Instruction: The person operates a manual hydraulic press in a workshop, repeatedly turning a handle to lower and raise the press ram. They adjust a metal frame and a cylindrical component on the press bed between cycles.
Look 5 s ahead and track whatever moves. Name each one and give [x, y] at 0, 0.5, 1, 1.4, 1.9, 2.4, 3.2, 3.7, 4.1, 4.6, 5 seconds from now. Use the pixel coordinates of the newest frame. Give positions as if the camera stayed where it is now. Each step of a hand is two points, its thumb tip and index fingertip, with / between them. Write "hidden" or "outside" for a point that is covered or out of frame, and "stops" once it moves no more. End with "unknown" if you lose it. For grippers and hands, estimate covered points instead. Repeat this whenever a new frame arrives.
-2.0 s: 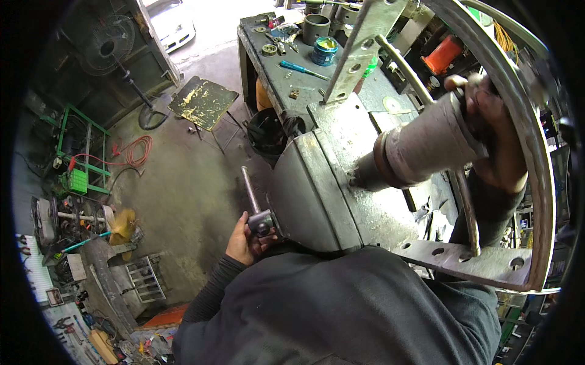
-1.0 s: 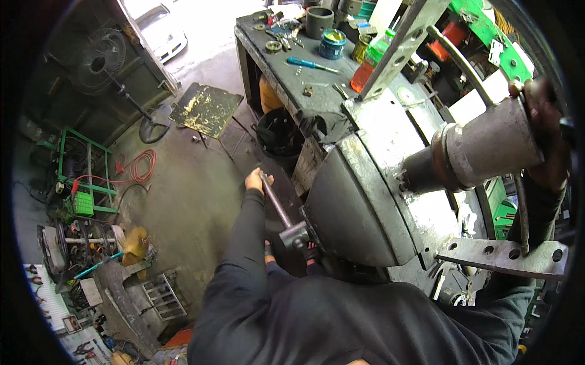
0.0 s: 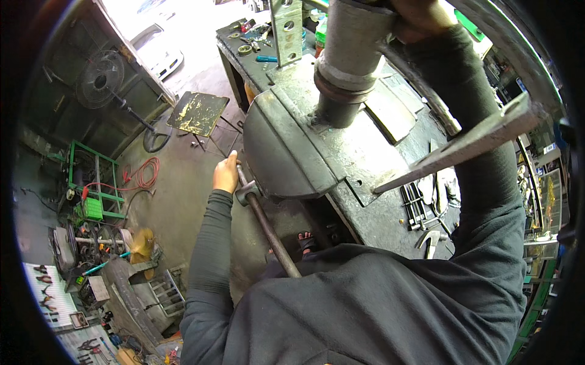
long steel vise handle: [262, 220] [268, 227] [284, 239] [290, 253] [282, 256] [282, 253] [279, 251] [297, 264] [303, 269] [287, 257] [279, 235]
left hand: [234, 156]/[236, 164] [235, 158]/[240, 170] [250, 173]/[244, 179] [272, 204]/[248, 186] [326, 326]/[325, 297] [323, 327]/[317, 306] [303, 311]/[313, 299] [304, 316]/[309, 305] [297, 310]/[303, 298] [301, 294]/[303, 286] [298, 281]/[315, 271]
right hand: outside outside outside outside outside outside [486, 223]/[479, 214] [302, 350]/[309, 345] [316, 342]/[317, 338] [313, 317]/[312, 313] [305, 289]/[323, 280]

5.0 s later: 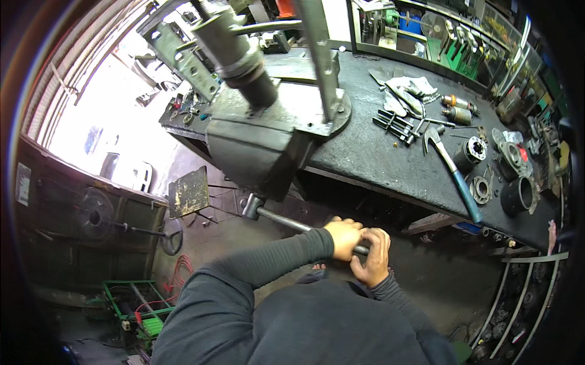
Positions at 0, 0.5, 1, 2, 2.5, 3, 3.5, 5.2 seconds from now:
long steel vise handle: [302, 227] [300, 228] [302, 235] [300, 240] [301, 230] [292, 237] [293, 237] [303, 225]
left hand: [347, 257]/[356, 239] [323, 240]/[323, 236] [327, 241]/[325, 239] [322, 243]/[320, 242] [333, 243]/[329, 242] [325, 246]/[321, 247] [326, 246]/[323, 245] [341, 242]/[336, 242]
right hand: [355, 258]/[362, 236] [347, 252]/[355, 246] [348, 256]/[355, 251] [339, 256]/[344, 250] [338, 249]/[341, 244] [325, 252]/[328, 247] [329, 250]/[331, 248] [337, 247]/[342, 243]

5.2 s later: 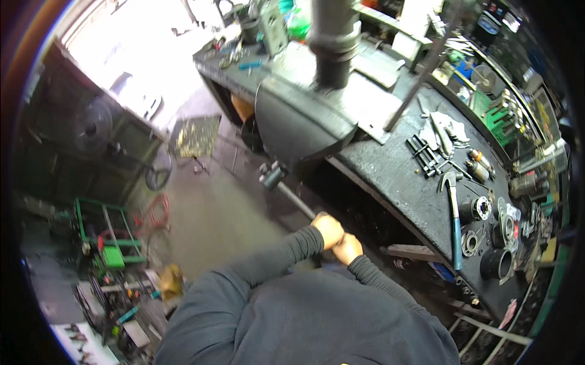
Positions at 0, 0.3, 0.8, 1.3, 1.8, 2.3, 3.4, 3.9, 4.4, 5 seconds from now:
long steel vise handle: [305, 208] [311, 209] [321, 205] [321, 200] [328, 190] [323, 187] [303, 197] [241, 138] [229, 133] [233, 129]
left hand: [335, 238]/[331, 236] [335, 239]/[334, 236] [335, 234]/[336, 228] [327, 207]/[321, 202] [332, 207]/[329, 211] [320, 202]/[317, 203] [284, 267]/[280, 264] [212, 106]/[210, 107] [211, 91]/[208, 99] [210, 93]/[212, 92]
right hand: [329, 241]/[334, 238] [323, 226]/[328, 220] [321, 219]/[323, 215] [320, 226]/[316, 221] unknown

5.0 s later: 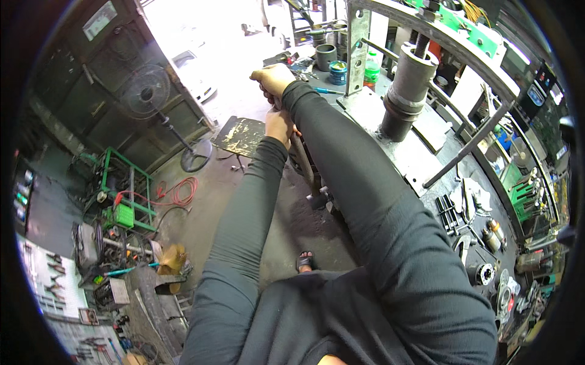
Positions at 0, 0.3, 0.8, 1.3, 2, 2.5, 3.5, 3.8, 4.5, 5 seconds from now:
long steel vise handle: [296, 146] [298, 142] [302, 140] [304, 142] [305, 153] [271, 153] [328, 220] stops
left hand: [289, 109]/[291, 108] [293, 126]/[291, 118] [290, 189]/[287, 179] [265, 311]/[264, 313] [255, 275]/[254, 275] [252, 242]/[251, 242] [320, 50]/[328, 45] [359, 13]/[380, 24] [371, 20]/[381, 32] [357, 18]/[385, 29]
right hand: [250, 76]/[254, 82] [250, 72]/[260, 80] [258, 79]/[260, 86] [255, 78]/[253, 81] [254, 82]/[256, 86] [258, 125]/[263, 116] [474, 170]/[508, 162] [517, 123]/[513, 118] [523, 126]/[502, 130] [528, 146]/[511, 130]

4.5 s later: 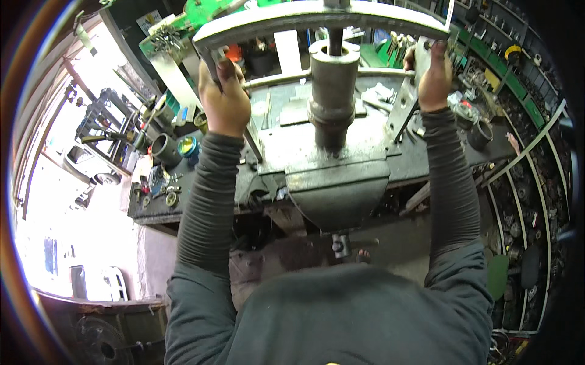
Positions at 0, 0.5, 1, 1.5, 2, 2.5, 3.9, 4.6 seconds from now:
long offset ring wrench: outside outside outside outside outside outside hidden [224, 7]
left hand: [222, 65]/[232, 70] [212, 75]/[236, 63] [220, 66]/[237, 59] [217, 35]/[200, 17] outside outside [485, 65]/[490, 52] outside/[196, 8]
right hand: [443, 46]/[413, 55] [447, 52]/[411, 47] [444, 48]/[410, 47] [441, 51]/[408, 47] [432, 52]/[406, 55] [426, 55]/[400, 49] [425, 54]/[399, 42] [425, 57]/[400, 42]

